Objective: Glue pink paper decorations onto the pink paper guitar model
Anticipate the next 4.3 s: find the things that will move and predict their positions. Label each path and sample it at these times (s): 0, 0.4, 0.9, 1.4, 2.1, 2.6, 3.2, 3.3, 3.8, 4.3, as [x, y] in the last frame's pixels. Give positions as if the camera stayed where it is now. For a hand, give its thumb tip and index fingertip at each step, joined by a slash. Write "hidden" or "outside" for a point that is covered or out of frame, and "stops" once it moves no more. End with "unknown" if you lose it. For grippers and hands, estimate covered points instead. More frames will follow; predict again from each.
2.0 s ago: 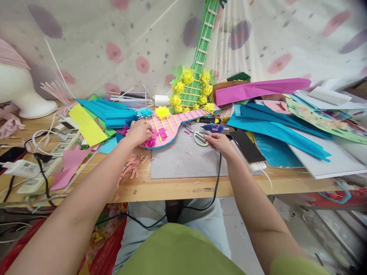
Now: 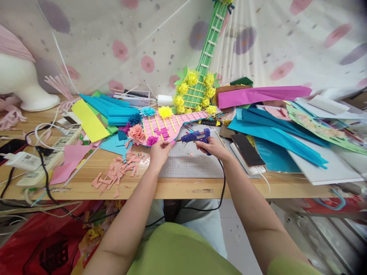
small magenta paper piece: [173, 142] [173, 142] [173, 142] [173, 143] [171, 142] [145, 140] [142, 143] stops
left hand: [174, 143]/[172, 145] [174, 143]/[171, 145] [173, 143]/[171, 145] [173, 143]/[172, 145] [172, 143]/[170, 144] [150, 140]/[148, 141] [143, 143]/[139, 145] [143, 144]/[139, 145] [142, 146]/[132, 148] [140, 147]/[131, 149]
right hand: [194, 142]/[199, 148] [194, 142]/[199, 148] [192, 141]/[198, 147] [192, 140]/[198, 146] [191, 141]/[198, 147] [195, 137]/[197, 140] [192, 137]/[199, 140] [192, 137]/[198, 141] [199, 132]/[206, 130] [150, 146]/[153, 129]

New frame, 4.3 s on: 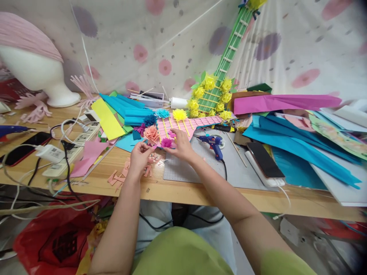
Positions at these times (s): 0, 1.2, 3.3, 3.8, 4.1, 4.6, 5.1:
left hand: [156, 147]/[147, 149] [157, 148]/[154, 141] [163, 138]/[163, 139] [163, 138]/[162, 134] [166, 141]/[164, 138] [157, 138]/[157, 131] [163, 135]/[163, 133]
right hand: [165, 148]/[169, 130] [167, 143]/[161, 136] [170, 145]/[165, 137] [169, 145]/[165, 135] [169, 145]/[166, 135] [180, 140]/[179, 135] [194, 143]/[192, 144]

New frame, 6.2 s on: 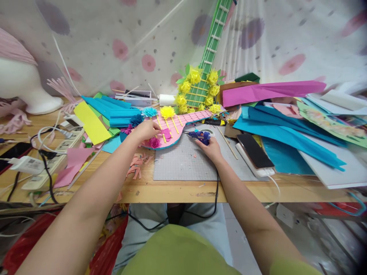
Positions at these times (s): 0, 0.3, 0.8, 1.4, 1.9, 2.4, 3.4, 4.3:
blue hot glue gun: [201, 137] [201, 137] [206, 132] [174, 140] [171, 141] [171, 140] [204, 139] [202, 140]
small magenta paper piece: [160, 131] [159, 131] [157, 133] [147, 143] [147, 144] [146, 145] [146, 151] hidden
left hand: [159, 132]/[160, 133] [156, 131]/[158, 131] [157, 133]/[157, 132] [147, 142]/[146, 141] [146, 142]/[144, 142] [146, 143]/[144, 143] [147, 150]/[144, 152] [157, 150]/[150, 134]
right hand: [195, 140]/[200, 137] [196, 140]/[200, 138] [198, 136]/[198, 138] [168, 147]/[169, 145] [165, 148]/[166, 144] [165, 147]/[166, 143] [198, 144]/[200, 145] [188, 135]/[191, 129]

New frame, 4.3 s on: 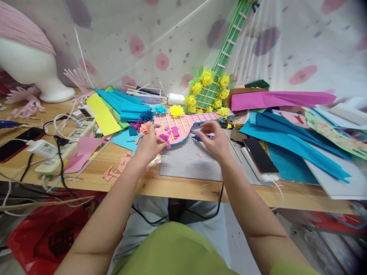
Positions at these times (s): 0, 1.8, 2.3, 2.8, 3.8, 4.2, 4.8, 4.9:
blue hot glue gun: [200, 138] [200, 138] [200, 138] [200, 138] [200, 138] [200, 138] [200, 138] [220, 140]
left hand: [167, 145]/[161, 129] [163, 136]/[165, 138] [163, 136]/[164, 137] [163, 136]/[164, 137] [157, 130]/[159, 130] [166, 128]/[165, 129] [168, 133]/[169, 132] [168, 133]/[169, 131]
right hand: [199, 133]/[202, 128] [173, 139]/[179, 135] [170, 138]/[177, 135] [170, 138]/[176, 135] [168, 140]/[174, 134] [205, 129]/[212, 126] [225, 140]/[230, 142] [217, 144]/[225, 145]

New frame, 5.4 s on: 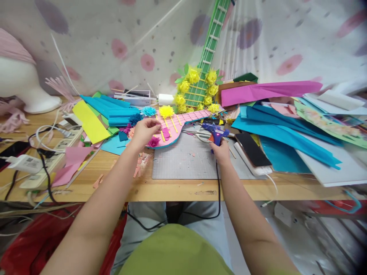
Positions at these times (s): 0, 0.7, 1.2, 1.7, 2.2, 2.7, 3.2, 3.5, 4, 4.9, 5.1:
blue hot glue gun: [216, 132] [212, 129] [205, 138] [199, 141] stops
small magenta paper piece: [160, 125] [176, 145] [176, 143] [177, 142] [176, 142] [177, 141] [139, 144] [140, 148] [143, 149] [148, 147] [148, 147]
left hand: [163, 126]/[160, 125] [180, 142]/[175, 144] [178, 141]/[175, 142] [177, 140]/[173, 142] [177, 141]/[173, 142] [177, 140]/[173, 140] [139, 144]/[132, 144] [142, 146]/[131, 148] [145, 148]/[134, 149] [150, 149]/[141, 149] [151, 148]/[142, 149]
right hand: [209, 141]/[214, 140] [203, 137]/[205, 136] [199, 144]/[203, 148] [194, 148]/[195, 147] [194, 147]/[196, 147] [194, 141]/[198, 145] [198, 138]/[209, 129] [167, 142]/[174, 126] [151, 142]/[154, 126] stops

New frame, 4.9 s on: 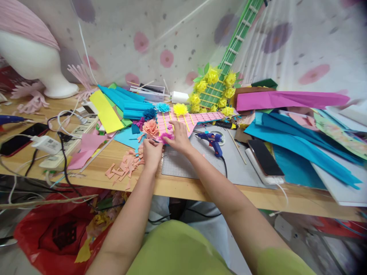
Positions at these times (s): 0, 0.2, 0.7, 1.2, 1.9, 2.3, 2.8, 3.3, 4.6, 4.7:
blue hot glue gun: [212, 139] [212, 139] [212, 139] [212, 139] [212, 139] [212, 139] [212, 139] [212, 139] [214, 135] [215, 132]
small magenta paper piece: [178, 129] [178, 129] [178, 129] [178, 129] hidden hidden [179, 128] [178, 130] [163, 131] [163, 133]
right hand: [164, 137]/[168, 123] [165, 137]/[168, 123] [163, 135]/[168, 123] [189, 131]/[191, 123] [234, 137]/[222, 137] [229, 136]/[218, 137] [231, 136]/[218, 137] [230, 137]/[218, 138] [209, 139]/[212, 140] [207, 138]/[209, 138]

